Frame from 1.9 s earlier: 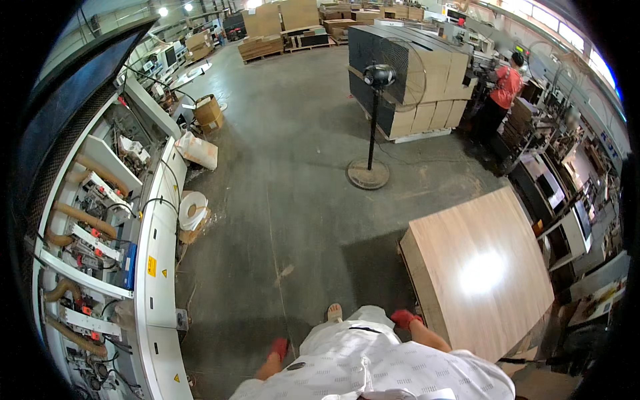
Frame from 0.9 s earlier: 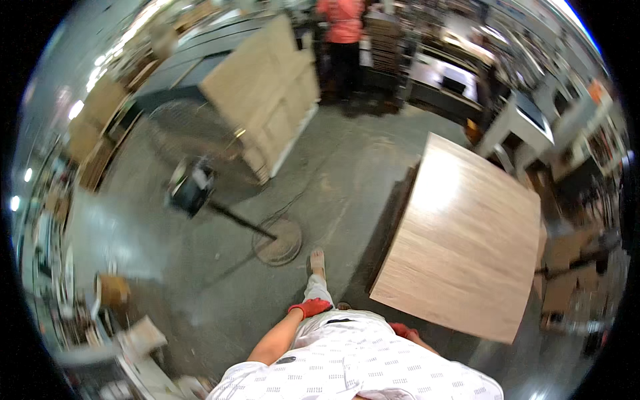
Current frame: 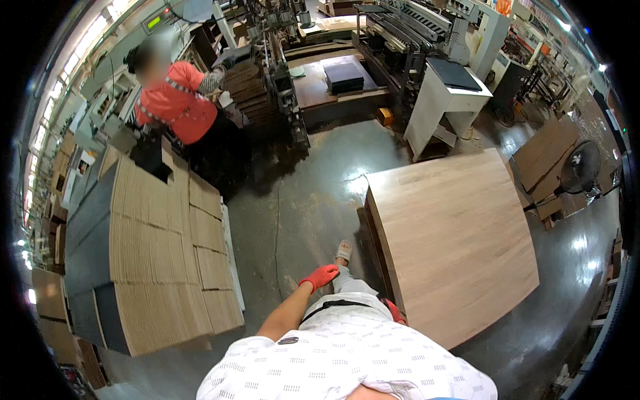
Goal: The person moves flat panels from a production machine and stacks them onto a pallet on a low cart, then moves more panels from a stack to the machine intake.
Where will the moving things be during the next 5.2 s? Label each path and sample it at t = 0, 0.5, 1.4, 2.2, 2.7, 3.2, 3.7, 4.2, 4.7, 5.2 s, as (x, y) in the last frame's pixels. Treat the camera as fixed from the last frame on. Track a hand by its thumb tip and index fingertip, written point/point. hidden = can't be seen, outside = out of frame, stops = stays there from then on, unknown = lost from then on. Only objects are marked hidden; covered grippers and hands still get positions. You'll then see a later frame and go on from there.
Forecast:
dark square panel: (343, 72) (343, 72) (343, 72) (343, 72) (343, 72) (346, 83) (341, 76) (349, 39) (394, 30) (407, 39)
left hand: (338, 274)/(337, 272) (274, 249)/(273, 256) (334, 111)/(333, 116) (337, 99)/(330, 103) (344, 91)/(333, 85) (333, 86)/(325, 91) (323, 85)/(325, 84) (349, 61)/(350, 65) (380, 33)/(379, 36) (394, 45)/(394, 42)
right hand: (381, 305)/(377, 302) (389, 194)/(385, 198) (398, 124)/(396, 126) (420, 58)/(419, 58) (419, 50)/(422, 53) (415, 51)/(420, 53) (408, 47)/(412, 52) (401, 47)/(407, 49) (409, 53)/(413, 56) (411, 54)/(412, 57)

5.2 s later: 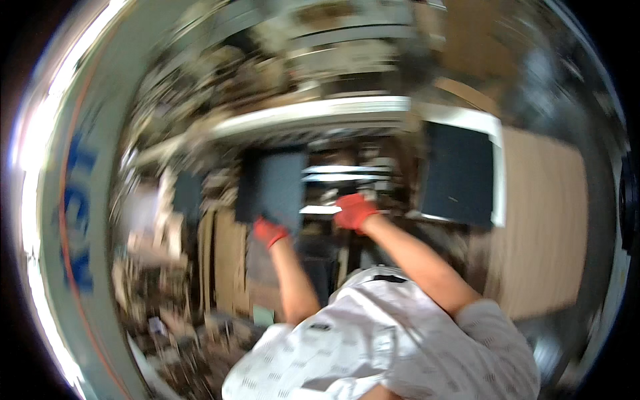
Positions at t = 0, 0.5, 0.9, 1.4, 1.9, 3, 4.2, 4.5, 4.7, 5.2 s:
dark square panel: (272, 187) (257, 193) (254, 193) (259, 201) (248, 218) (248, 218) (248, 218) (248, 218) (255, 202) (346, 216)
dark square panel: (312, 275) (312, 275) (312, 275) (312, 275) (312, 275) (316, 286) (323, 286) (307, 296) (287, 298) (260, 239)
left hand: (276, 215)/(265, 210) (274, 204)/(265, 196) (258, 210)/(249, 202) (284, 227)/(281, 216) (286, 255)/(284, 246) (315, 299)/(315, 309) (333, 305)/(342, 309) (312, 320)/(318, 315) (306, 318)/(298, 319) (269, 275)/(271, 272)
right hand: (339, 218)/(340, 212) (318, 217)/(318, 213) (321, 213)/(316, 209) (331, 215)/(335, 209) (327, 225)/(329, 224) (355, 201)/(358, 194) (351, 206)/(351, 198) (320, 219)/(323, 210) (316, 230)/(303, 210) (418, 261)/(419, 235)

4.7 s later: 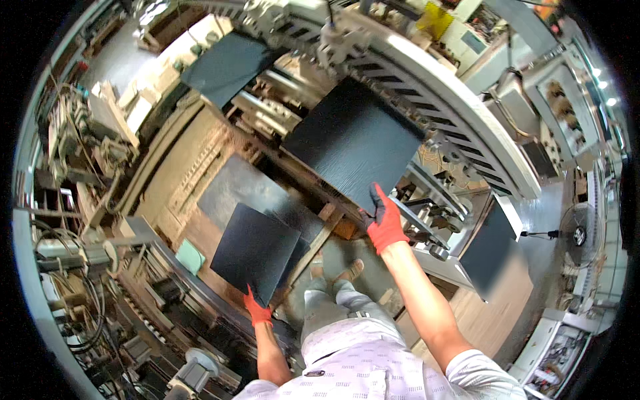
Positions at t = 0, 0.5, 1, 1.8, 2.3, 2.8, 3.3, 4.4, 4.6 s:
dark square panel: (355, 143) (438, 234) (482, 280) (487, 245) (494, 240) stops
dark square panel: (255, 253) (328, 187) (371, 147) (356, 145) (355, 146) (355, 146) (382, 141) (477, 253) (481, 281)
dark square panel: hidden (273, 256) (273, 256) (273, 256) (273, 256) (273, 251) (278, 246) (356, 160) (355, 142)
left hand: (263, 288)/(251, 282) (297, 231)/(293, 225) (342, 170)/(336, 170) (326, 165)/(330, 178) (326, 192)/(336, 187) (276, 272)/(269, 279) (260, 254)/(260, 256) (301, 166)/(296, 159) (299, 144)/(293, 143)
right hand: (370, 215)/(375, 188) (440, 303)/(453, 283) (449, 338)/(464, 335) (490, 281)/(498, 280) (410, 227)/(413, 206) (389, 201)/(389, 176) (409, 195)/(410, 170) (477, 306)/(472, 296) (456, 331)/(471, 325)

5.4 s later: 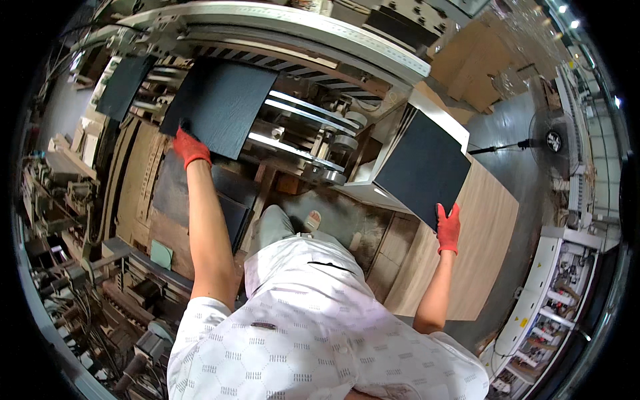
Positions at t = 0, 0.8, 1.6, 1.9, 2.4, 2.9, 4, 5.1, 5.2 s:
dark square panel: (220, 106) (222, 100) (241, 87) (234, 103) (290, 168) (412, 203) (417, 158) stops
dark square panel: (230, 218) (213, 222) (223, 216) (205, 223) (191, 163) (226, 101) (221, 107) (239, 93) (239, 93)
dark square panel: hidden hidden hidden hidden (204, 224) (204, 224) (204, 224) (213, 229) (221, 229)
left hand: (186, 123)/(186, 119) (219, 236)/(215, 251) (239, 228)/(247, 231) (209, 251)/(214, 248) (192, 199)/(193, 196) (205, 122)/(208, 128) (199, 139)/(213, 130) (226, 224)/(202, 220) (230, 234)/(210, 242)
right hand: (442, 206)/(453, 203) (251, 129)/(259, 125) (273, 120)/(279, 115) (260, 125)/(269, 120) (346, 228)/(348, 203) (407, 271)/(426, 259) (338, 172)/(341, 159) (263, 135)/(271, 118) (267, 128)/(283, 116)

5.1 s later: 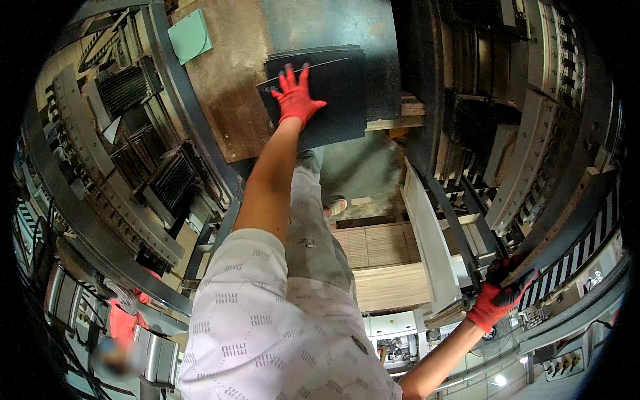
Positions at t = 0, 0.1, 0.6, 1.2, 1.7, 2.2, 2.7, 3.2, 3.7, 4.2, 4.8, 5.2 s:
dark square panel: (565, 220) (565, 220) (561, 217) (507, 296) (468, 348) (460, 338) (478, 319) stops
dark square panel: (312, 103) (315, 106) (315, 104) (493, 208) (567, 217) (568, 207) (559, 226) (564, 222) (564, 222) (575, 231) (528, 263) (481, 333)
dark square panel: hidden hidden hidden hidden (326, 98) (326, 98) (326, 98) (326, 98) (319, 95) (318, 112) (379, 150) (541, 290)
left hand: (323, 103)/(304, 65) (309, 109)/(276, 90) (287, 124)/(284, 133) (407, 194)/(402, 170) (546, 185)/(536, 170) (555, 177)/(546, 163) (541, 190)/(524, 193) (360, 123)/(349, 99) (337, 81)/(323, 52) (289, 129)/(284, 135) (306, 158)/(299, 135) (516, 231)/(501, 223)
right hand: (516, 268)/(528, 261) (521, 271)/(526, 262) (523, 268)/(524, 253) (446, 324)/(469, 324) (421, 344)/(431, 351) (420, 336)/(429, 340) (444, 328)/(445, 327) (520, 281)/(517, 262) (508, 270)/(539, 262) (513, 267)/(541, 262) (477, 294)/(496, 285) (441, 350)/(452, 337)

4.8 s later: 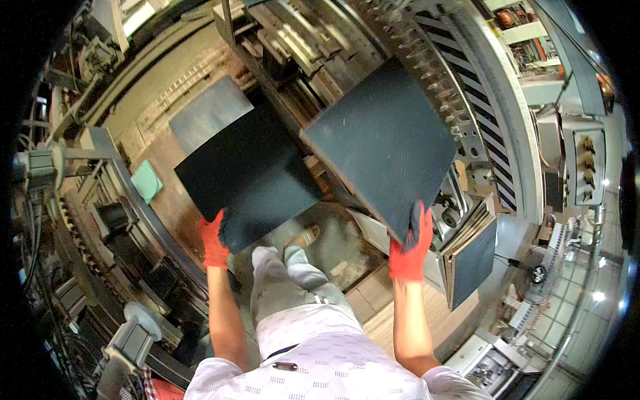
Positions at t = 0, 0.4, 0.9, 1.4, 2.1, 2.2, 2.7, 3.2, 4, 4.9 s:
dark square panel: (385, 148) (459, 247) (465, 296) (472, 272) (477, 262) stops
dark square panel: (248, 178) (396, 139) (407, 111) (392, 105) (388, 114) (388, 114) (388, 114) (396, 111) (388, 181) (475, 298)
dark square panel: (246, 182) (246, 182) (246, 182) (246, 182) (246, 182) (246, 182) (247, 197) (246, 214) (255, 157) (338, 70)
left hand: (224, 214)/(218, 205) (345, 142)/(335, 150) (350, 101)/(345, 112) (350, 93)/(335, 97) (270, 230)/(259, 227) (258, 238)/(245, 233) (245, 175)/(231, 161) (225, 223)/(218, 231) (237, 201)/(231, 188) (333, 95)/(321, 88)
right hand: (406, 219)/(420, 201) (456, 305)/(460, 289) (423, 336)/(444, 329) (463, 306)/(466, 301) (423, 199)/(414, 191) (418, 165)/(400, 164) (422, 165)/(426, 153) (424, 172)/(433, 151) (412, 256)/(423, 238) (452, 332)/(463, 328)

